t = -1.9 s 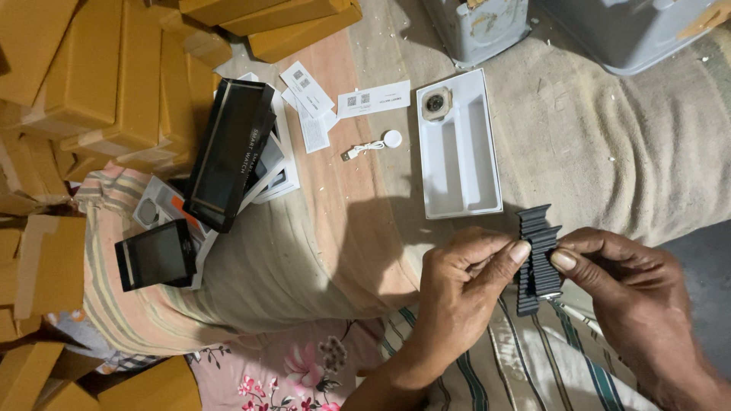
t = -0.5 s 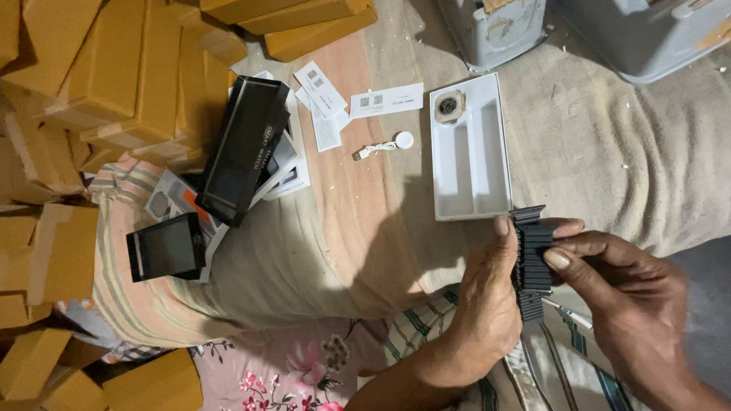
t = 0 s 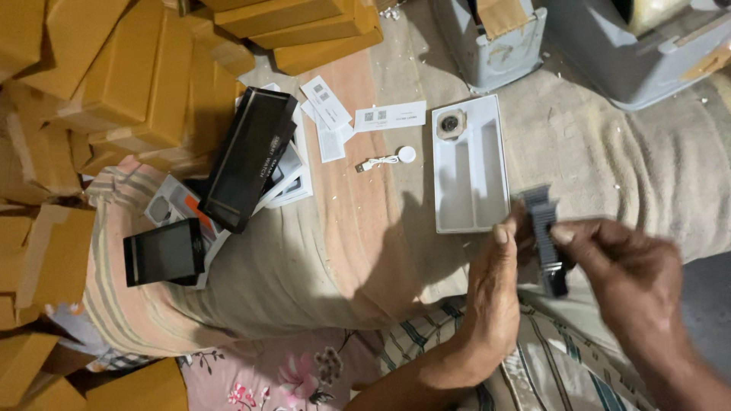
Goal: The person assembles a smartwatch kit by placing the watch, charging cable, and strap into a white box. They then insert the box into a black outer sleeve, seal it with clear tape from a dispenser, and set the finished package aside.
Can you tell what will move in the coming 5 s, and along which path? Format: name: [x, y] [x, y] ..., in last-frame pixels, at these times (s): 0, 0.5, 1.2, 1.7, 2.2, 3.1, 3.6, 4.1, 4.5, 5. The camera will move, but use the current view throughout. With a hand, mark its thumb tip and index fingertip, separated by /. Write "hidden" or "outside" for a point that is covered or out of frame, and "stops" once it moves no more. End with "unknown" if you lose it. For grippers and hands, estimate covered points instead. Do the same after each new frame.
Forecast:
black ribbed watch strap: [546, 242] [528, 155] [545, 154] stops
white charging cable: [387, 160] [387, 160] [422, 176] [420, 186] [404, 183] [409, 174] stops
strip of clear tape: hidden hidden hidden hidden hidden hidden outside [709, 14] [710, 31] [708, 46]
left hand: [497, 232]/[535, 217] [437, 230]/[445, 218] [420, 181]/[421, 176] [421, 186]/[424, 186] [399, 187]/[398, 186] [583, 26]/[585, 55] outside/[610, 7] [635, 7]/[624, 16] [632, 64]/[638, 81] [660, 66]/[670, 76]
right hand: [566, 239]/[564, 235] [548, 140]/[571, 142] [604, 152]/[609, 155] [604, 160]/[605, 167] [603, 171]/[611, 179] outside outside outside outside outside

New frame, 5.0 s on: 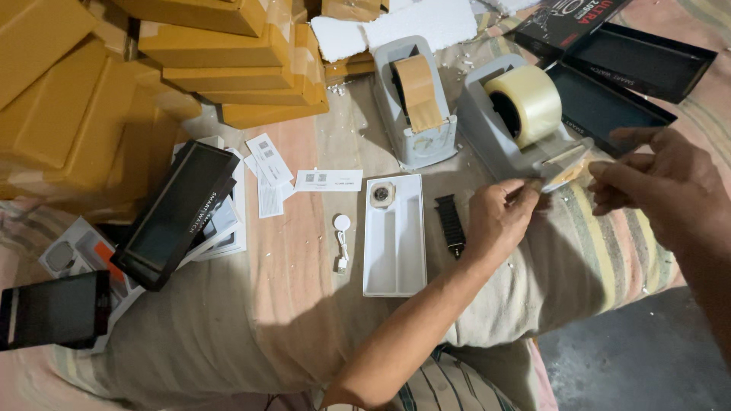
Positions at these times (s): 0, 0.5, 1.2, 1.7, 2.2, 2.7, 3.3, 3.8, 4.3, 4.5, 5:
strip of clear tape: [569, 163] [574, 149] [565, 166] [562, 181] [565, 191] [473, 240] [388, 239] [385, 236] [380, 234] [385, 235] hidden
left hand: [537, 176]/[545, 182] [532, 104]/[523, 126] [532, 113]/[523, 128] [565, 172]/[557, 187] [553, 176]/[547, 184] [472, 274]/[463, 227] [383, 272]/[365, 245] [378, 274]/[365, 249] [383, 278]/[365, 244] [387, 284]/[373, 243] [398, 289]/[379, 243]
right hand: [603, 165]/[624, 140] [606, 156]/[629, 124] [593, 186]/[611, 160] [578, 191]/[587, 171] [562, 198]/[578, 177] [493, 242]/[495, 203] [401, 236]/[406, 198] [392, 240]/[408, 197] [386, 243]/[407, 195] [385, 240]/[404, 188] [400, 226]/[404, 198]

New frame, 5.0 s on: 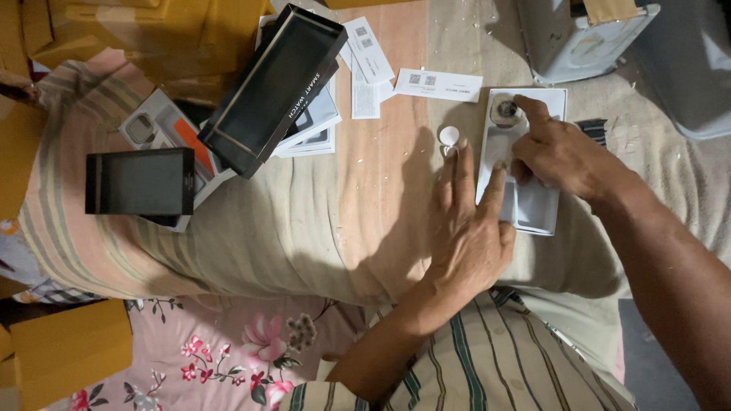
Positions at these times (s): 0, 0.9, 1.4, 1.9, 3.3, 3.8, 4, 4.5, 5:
white charging cable: [449, 143] [449, 143] [449, 143] [449, 143] [514, 157] [494, 158] [490, 168] [497, 163] [484, 162]
left hand: [502, 221]/[495, 164] [511, 203]/[485, 153] [512, 180]/[490, 155] [503, 170]/[492, 169] [491, 167]/[482, 152] [478, 168]/[478, 159] stops
right hand: [517, 150]/[522, 119] [512, 153]/[521, 106] [512, 131]/[526, 125] [491, 102]/[515, 100] [519, 139]/[527, 124] [493, 145]/[510, 131] [490, 149]/[508, 130] [519, 180]/[515, 164] [503, 190]/[493, 171]

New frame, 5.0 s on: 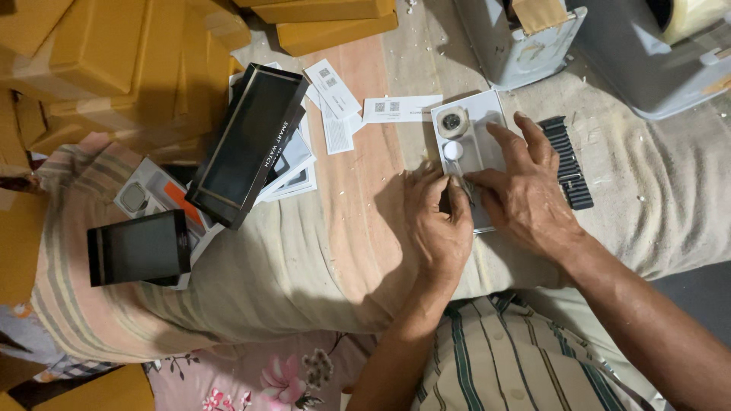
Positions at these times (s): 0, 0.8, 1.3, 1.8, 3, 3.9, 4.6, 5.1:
left hand: [455, 182]/[449, 174] [462, 208]/[461, 171] [470, 176]/[458, 178] [470, 197]/[461, 170] [474, 212]/[450, 165] [479, 211]/[448, 165] [494, 248]/[460, 196] [493, 236]/[453, 181]
right hand: [484, 195]/[471, 179] [483, 201]/[469, 182] [483, 225]/[471, 205] [491, 225]/[488, 196] [457, 240]/[468, 165] [455, 235]/[468, 168] [460, 271]/[480, 198] [459, 269]/[476, 194]

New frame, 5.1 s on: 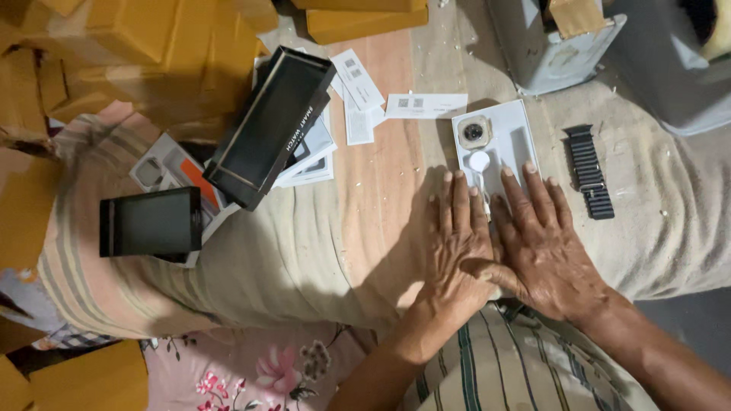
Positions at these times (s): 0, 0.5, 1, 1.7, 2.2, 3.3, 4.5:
left hand: [508, 241]/[472, 183] [503, 234]/[469, 169] [496, 219]/[466, 168] [533, 186]/[479, 127] [568, 240]/[552, 197] outside/[668, 54] [716, 31]/[686, 52]
right hand: [474, 269]/[495, 197] [467, 234]/[490, 167] [471, 255]/[497, 199] [508, 256]/[536, 203] [603, 189]/[612, 181] outside outside

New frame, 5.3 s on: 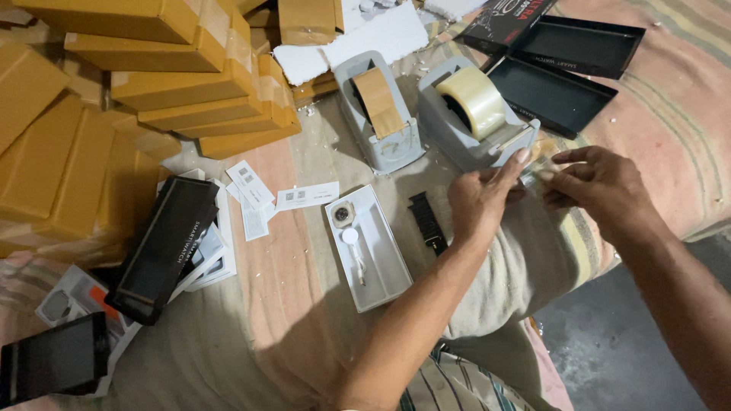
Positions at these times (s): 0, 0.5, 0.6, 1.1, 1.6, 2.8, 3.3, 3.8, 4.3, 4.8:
white box tray with watch: [368, 248] [368, 248] [368, 248] [368, 248] [374, 244] [383, 244] [386, 242] [378, 239] stops
strip of clear tape: [533, 171] [528, 179] [528, 178] [449, 229] [386, 242] [379, 243] hidden hidden hidden hidden
left hand: [519, 156]/[517, 181] [521, 157]/[513, 176] [523, 152]/[515, 173] [459, 265]/[433, 219] [402, 301]/[361, 260] [411, 308]/[362, 256] [440, 301]/[387, 254] [442, 293]/[379, 235] [447, 283]/[379, 226] [398, 255]/[384, 230]
right hand: [556, 173]/[557, 163] [532, 183]/[536, 178] [534, 186]/[541, 178] [472, 228]/[472, 206] [408, 233]/[405, 202] [390, 246]/[405, 200] [397, 215]/[402, 194] [393, 215]/[397, 188] [389, 215]/[399, 206] [377, 223]/[384, 211]

